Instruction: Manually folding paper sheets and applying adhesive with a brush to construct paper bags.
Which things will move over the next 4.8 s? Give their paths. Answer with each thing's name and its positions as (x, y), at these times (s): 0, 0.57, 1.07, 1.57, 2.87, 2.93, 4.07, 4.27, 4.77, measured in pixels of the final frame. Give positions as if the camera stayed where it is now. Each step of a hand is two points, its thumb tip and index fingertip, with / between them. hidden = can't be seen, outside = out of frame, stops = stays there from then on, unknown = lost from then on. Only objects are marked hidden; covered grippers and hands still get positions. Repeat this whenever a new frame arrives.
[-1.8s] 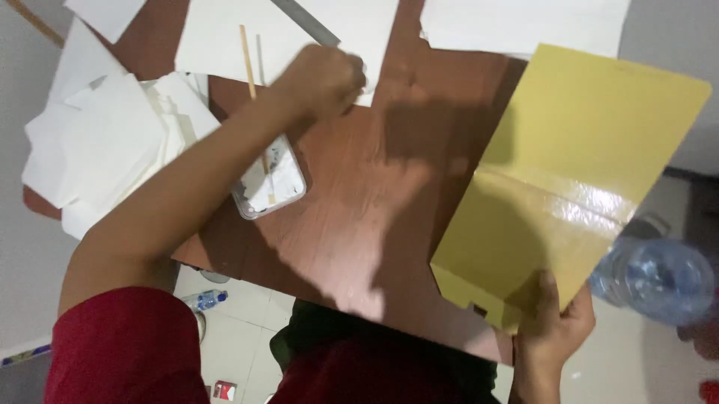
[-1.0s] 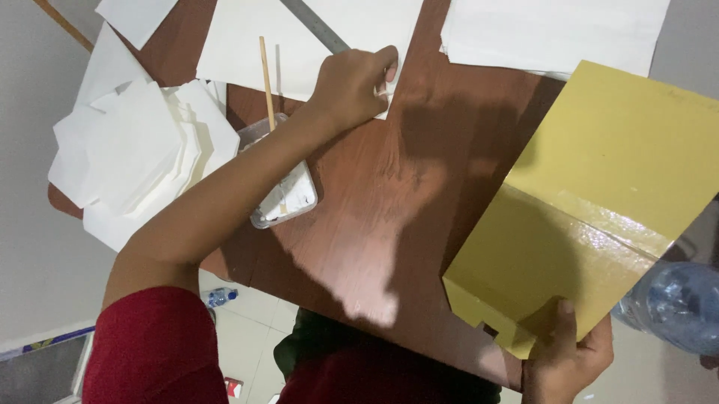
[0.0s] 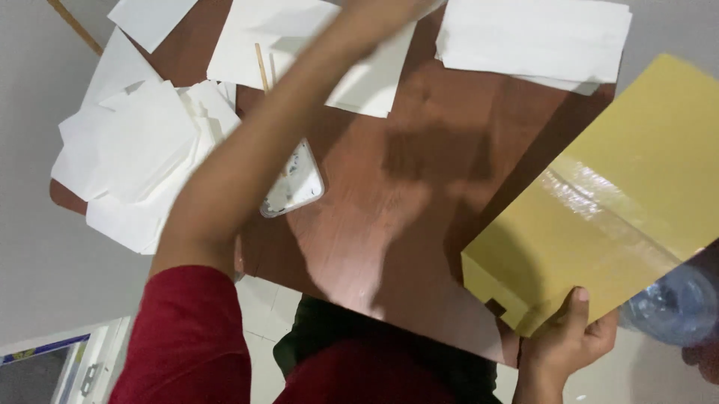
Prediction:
yellow cardboard template: (601, 202) (687, 324) outside (475, 301) (432, 196) (428, 191) (457, 180) stops
white paper sheet: (364, 99) (403, 206) (407, 212) (366, 224) (448, 238) stops
left hand: outside/(439, 24) (506, 319)/(513, 298) (444, 242)/(469, 233) (457, 244)/(470, 247) (377, 276)/(371, 234) stops
right hand: (582, 293)/(600, 275) (658, 377)/(694, 375) outside (529, 358)/(535, 352) (453, 268)/(479, 236) (434, 284)/(452, 249) (459, 282)/(474, 263) stops

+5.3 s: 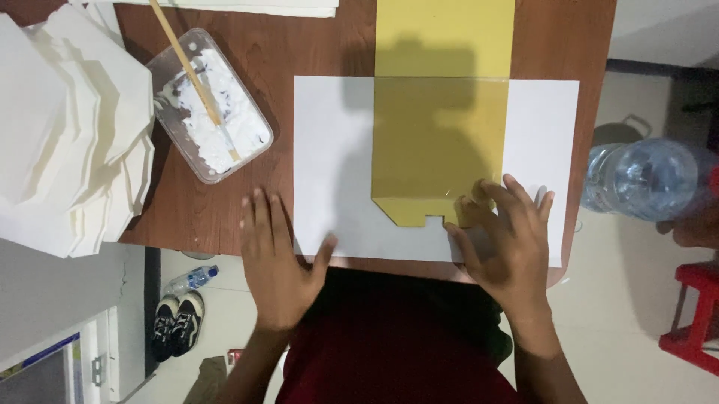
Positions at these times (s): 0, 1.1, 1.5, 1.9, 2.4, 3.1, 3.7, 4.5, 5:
white paper sheet: (433, 171) (457, 166) (444, 167) (445, 166) (444, 163) (444, 166) (449, 166) (445, 170) (438, 170)
left hand: (338, 238)/(282, 192) (380, 229)/(393, 188) (385, 242)/(427, 213) (415, 218)/(434, 182) (423, 199)/(449, 127) (420, 198)/(447, 124) (391, 125)/(379, 78) (403, 152)/(387, 76) (416, 166)/(412, 93)
right hand: (449, 224)/(466, 204) (457, 225)/(466, 202) (460, 223)/(472, 201) (465, 226)/(466, 203) (468, 222)/(458, 203) (460, 229)/(452, 205) (455, 228)/(459, 204) (489, 233)/(460, 208) (498, 230)/(465, 212)

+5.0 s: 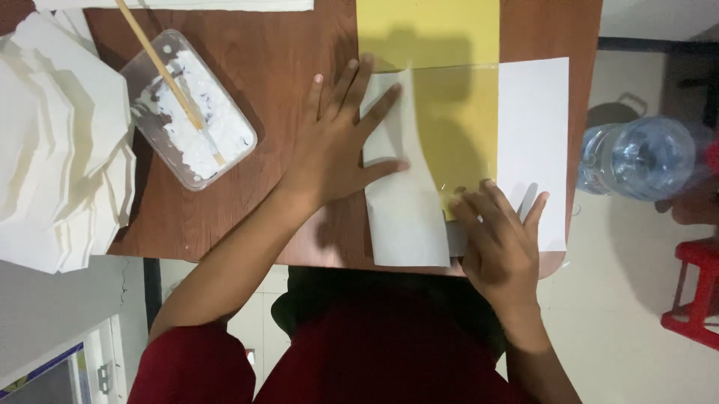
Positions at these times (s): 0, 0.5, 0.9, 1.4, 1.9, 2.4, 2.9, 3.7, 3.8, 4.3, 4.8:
white paper sheet: (429, 164) (442, 169) (452, 166) (420, 171) (422, 171) (418, 169) (422, 172) (446, 172) (443, 169) (446, 161) (440, 157)
left hand: (405, 162)/(397, 86) (420, 244)/(426, 133) (352, 237)/(354, 211) (319, 230)/(296, 212) (316, 227)/(316, 217) (314, 228)/(309, 217) (317, 235)/(316, 224) (436, 258)/(458, 218) (425, 227)/(448, 187) (418, 206)/(436, 136) (418, 208)/(433, 115)
right hand: (492, 223)/(457, 206) (476, 222)/(458, 206) (454, 217)/(454, 200) (454, 224)/(456, 204) (456, 223)/(458, 204) (451, 221)/(449, 200) (451, 221)/(448, 200) (453, 226)/(452, 204) (453, 229)/(451, 204) (466, 224)/(457, 210) (489, 232)/(455, 222)

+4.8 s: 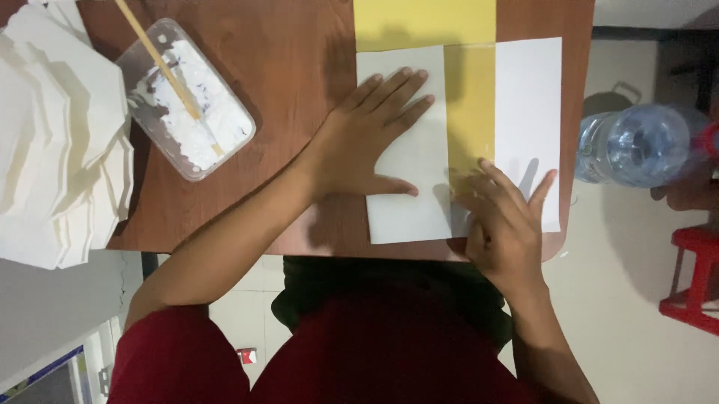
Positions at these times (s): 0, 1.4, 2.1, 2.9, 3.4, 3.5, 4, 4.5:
white paper sheet: (440, 141) (432, 157) (448, 146) (425, 141) (423, 145) (422, 141) stops
left hand: (420, 194)/(432, 99) (382, 119)/(394, 69) (427, 150)/(421, 66) (419, 126)/(425, 58) (414, 104)/(434, 67) (426, 106)/(432, 68) (439, 116)/(438, 76) (397, 98)/(422, 67)
right hand: (492, 215)/(457, 206) (370, 318)/(355, 249) (497, 223)/(546, 191) (483, 227)/(459, 226) (477, 242)/(454, 248) (491, 265)/(464, 254) (457, 161)/(460, 118) (453, 166)/(457, 125)

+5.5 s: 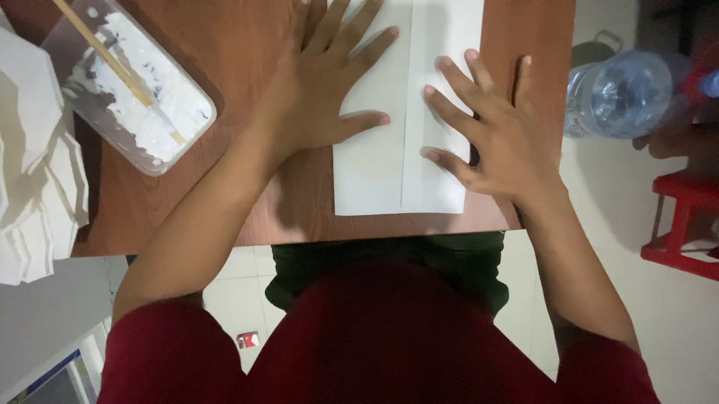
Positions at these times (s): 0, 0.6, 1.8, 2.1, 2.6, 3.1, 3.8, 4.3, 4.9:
white paper sheet: (407, 101) (404, 103) (409, 105) (409, 105) (406, 105) (404, 103) (404, 106) (404, 117) (404, 123)
left hand: (389, 117)/(394, 31) (396, 119)/(395, 30) (409, 153)/(415, 42) (408, 152)/(423, 60) (408, 158)/(416, 63) (406, 161)/(413, 65) (418, 105)/(415, 40) (417, 107)/(419, 47) (413, 101)/(422, 52)
right hand: (424, 148)/(426, 91) (423, 152)/(418, 94) (443, 194)/(418, 196) (438, 199)/(413, 201) (432, 205)/(410, 205) (437, 86)/(447, 29) (429, 98)/(429, 32) (403, 271)/(424, 206) (397, 233)/(405, 187)

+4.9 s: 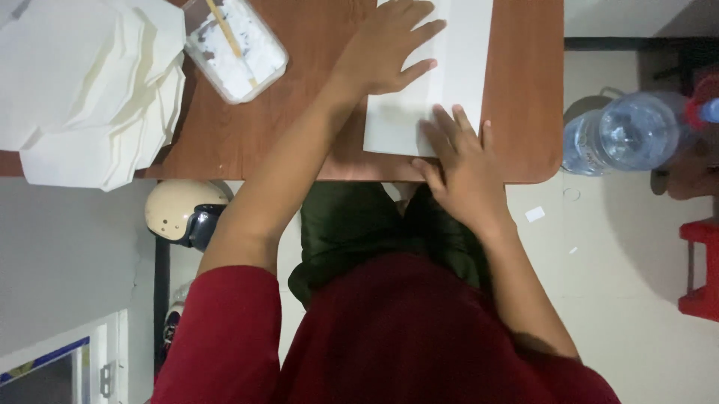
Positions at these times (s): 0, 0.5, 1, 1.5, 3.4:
white paper sheet: (429, 70) (427, 67) (430, 67) (424, 56) (463, 95)
left hand: (437, 61)/(445, 23) (411, 40)/(423, 31) (426, 72)/(427, 30) (425, 71)/(430, 22) (379, 33)/(405, 29)
right hand: (419, 161)/(428, 120) (483, 133)/(482, 135) (510, 98)/(519, 86) (424, 66)/(475, 29) outside/(272, 2)

